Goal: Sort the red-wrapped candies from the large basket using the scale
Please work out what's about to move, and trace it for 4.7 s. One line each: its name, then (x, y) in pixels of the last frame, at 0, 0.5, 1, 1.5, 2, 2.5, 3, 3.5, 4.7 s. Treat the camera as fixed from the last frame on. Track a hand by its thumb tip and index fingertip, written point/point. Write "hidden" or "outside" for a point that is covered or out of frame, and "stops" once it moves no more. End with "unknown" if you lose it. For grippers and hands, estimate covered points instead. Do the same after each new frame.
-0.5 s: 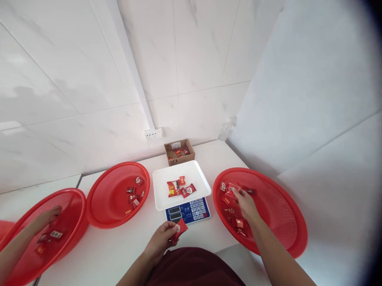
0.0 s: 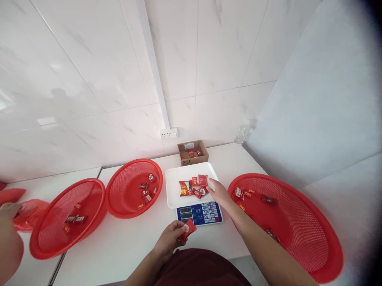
red candy packet with round white label: (189, 228) (191, 233) (196, 248) (186, 259) (174, 263) (170, 261) (173, 247) (179, 247) (176, 251)
left hand: (188, 225)/(184, 229) (191, 230)/(187, 231) (197, 247)/(195, 244) (188, 249)/(183, 260) (176, 253)/(171, 263) (170, 249)/(167, 255) (172, 234)/(168, 246) (176, 238)/(176, 248) (175, 242)/(175, 251)
right hand: (207, 186)/(207, 178) (205, 203)/(202, 199) (196, 240)/(199, 257) (188, 249)/(192, 265) (176, 253)/(175, 270) (172, 252)/(174, 271) (174, 237)/(177, 253) (180, 240)/(180, 255) (175, 246)/(174, 261)

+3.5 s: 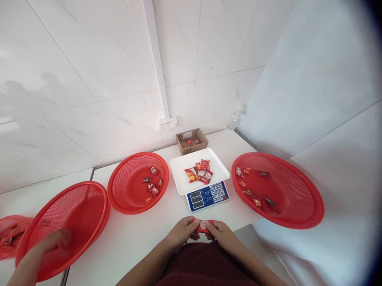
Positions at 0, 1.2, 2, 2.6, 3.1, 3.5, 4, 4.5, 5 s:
red plastic basket: (138, 183) (138, 183) (138, 183) (138, 183) (138, 183) (138, 183) (138, 183) (139, 183) (140, 221)
left hand: (200, 218)/(199, 228) (200, 222)/(198, 231) (200, 222)/(201, 234) (200, 222)/(201, 234) (200, 222)/(200, 234) (200, 221)/(199, 234) (199, 221)/(199, 233) (151, 197)/(154, 203) (106, 224)/(88, 218)
right hand: (204, 219)/(204, 234) (200, 225)/(200, 240) (202, 229)/(202, 244) (201, 228)/(202, 244) (201, 228)/(201, 245) (201, 228)/(203, 245) (201, 228)/(203, 244) (201, 226)/(206, 243) (198, 225)/(203, 241)

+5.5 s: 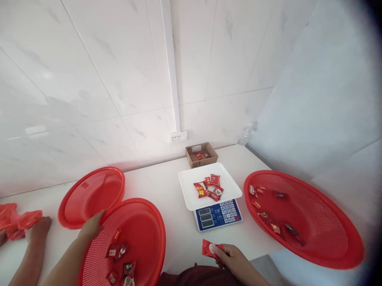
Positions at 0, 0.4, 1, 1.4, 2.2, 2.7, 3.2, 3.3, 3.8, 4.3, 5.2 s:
red candy packet with round white label: (211, 249) (209, 248) (209, 248) (212, 246) (222, 240) (224, 241) (227, 239) (227, 239) (225, 239) (222, 240) (206, 186)
red plastic basket: (123, 250) (79, 257) (81, 251) stops
red plastic basket: (92, 196) (110, 188) (132, 190) (146, 189) stops
red square candy packet: (215, 180) (215, 180) (215, 180) (215, 180) (215, 180) (215, 180) (215, 177) (213, 178) (177, 169) hidden hidden
red and yellow candy packet: (201, 190) (201, 190) (201, 190) (201, 190) (192, 184) (159, 188) stops
bunch of red candy packets: (215, 193) (215, 193) (215, 193) (215, 193) (215, 193) (215, 193) (216, 190) (213, 190) (180, 178) (142, 200) (142, 200)
small orange-red candy: (208, 181) (208, 181) (208, 181) (208, 181) (208, 181) (208, 181) (208, 181) (208, 181) (208, 181) (201, 185) (163, 199)
left hand: (100, 225)/(104, 210) (98, 220)/(113, 210) (155, 205)/(152, 198) (177, 204)/(174, 194) (190, 185)/(195, 186) (207, 189)/(204, 178) (217, 186)/(219, 181) (214, 185)/(216, 181) (185, 171)/(185, 167) (193, 185)/(195, 182) (176, 203)/(175, 201)
right hand: (211, 243)/(217, 264) (209, 243)/(215, 263) (208, 242)/(216, 262) (213, 240)/(221, 259) (224, 230)/(231, 249) (224, 230)/(231, 249) unknown

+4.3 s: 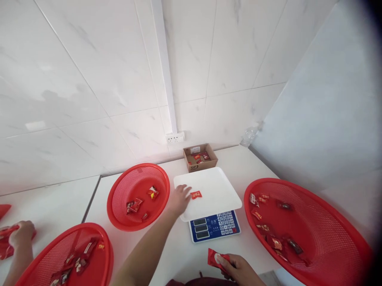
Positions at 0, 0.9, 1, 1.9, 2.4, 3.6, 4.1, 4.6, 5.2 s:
red candy packet with round white label: (216, 259) (202, 194) stops
small orange-red candy: (196, 195) (156, 205) stops
dark red and black candy packet: hidden hidden hidden hidden hidden hidden hidden (227, 224) (217, 195)
small orange-red candy: hidden hidden hidden hidden hidden hidden hidden (202, 237) (218, 236)
large dark red candy packet: hidden hidden hidden (269, 228) hidden hidden (230, 235) (205, 248) (215, 256)
small orange-red candy: hidden hidden hidden hidden hidden (276, 219) (224, 226) (203, 227) hidden
left hand: (187, 194)/(190, 190) (167, 216)/(167, 212) (173, 220)/(172, 216) (219, 229)/(215, 228) (220, 232)/(216, 233) (222, 241)/(221, 240) (233, 230)/(224, 218) (201, 226)/(201, 226) (215, 236)/(214, 236)
right hand: (216, 253)/(222, 274) (236, 215)/(231, 213) (251, 217)/(245, 214) (275, 219)/(267, 216) (265, 203)/(262, 193) (273, 213)/(273, 218) (228, 238)/(223, 231) (222, 216)/(219, 208) (223, 232)/(216, 236)

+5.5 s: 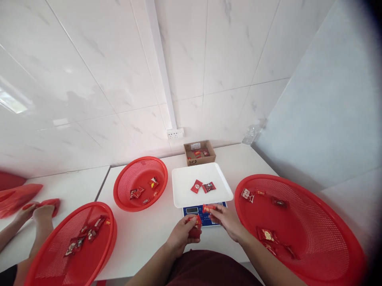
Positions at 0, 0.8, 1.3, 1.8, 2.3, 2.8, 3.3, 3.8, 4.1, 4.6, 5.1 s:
small orange-red candy: (208, 208) (207, 193) stops
large dark red candy packet: (195, 231) (197, 233) (191, 198) (197, 172) stops
small orange-red candy: hidden (203, 219) (217, 222) (223, 226) (211, 238) (213, 243) (215, 241) (214, 239) (211, 232) (202, 205) (195, 188)
left hand: (198, 217)/(199, 220) (198, 217)/(197, 222) (193, 196)/(190, 196) (201, 185)/(198, 183) (211, 239)/(208, 239) (213, 241)/(211, 244) (214, 239)/(210, 242) (213, 237)/(209, 241) (211, 230)/(209, 235) (198, 186)/(198, 187) (196, 189)/(198, 183)
right hand: (207, 211)/(205, 209) (202, 220)/(202, 226) (218, 220)/(216, 226) (223, 226)/(221, 230) (209, 240)/(214, 248) (210, 244)/(217, 254) (211, 244)/(218, 253) (210, 242)/(217, 252) (211, 233)/(214, 245) (215, 233)/(218, 244) (217, 235)/(221, 244)

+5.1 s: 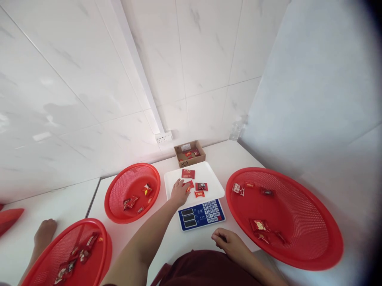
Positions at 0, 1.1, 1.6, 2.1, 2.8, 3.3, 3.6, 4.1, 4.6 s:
dark-wrapped candy: (267, 191) (267, 191) (267, 191) (267, 191) (267, 191) (267, 191) (267, 191) (256, 196) (246, 200)
left hand: (189, 191)/(191, 184) (200, 189)/(195, 177) (185, 210)/(185, 206) (190, 220)/(191, 219) (190, 222)/(190, 221) (192, 224)/(191, 223) (192, 224)/(192, 222) (195, 224)/(195, 222) (193, 230)/(194, 226)
right hand: (212, 235)/(216, 244) (214, 234)/(217, 242) (246, 215)/(245, 219) (255, 229)/(258, 216) (247, 195)/(244, 184) (251, 194)/(243, 186) (249, 193)/(244, 192) unknown

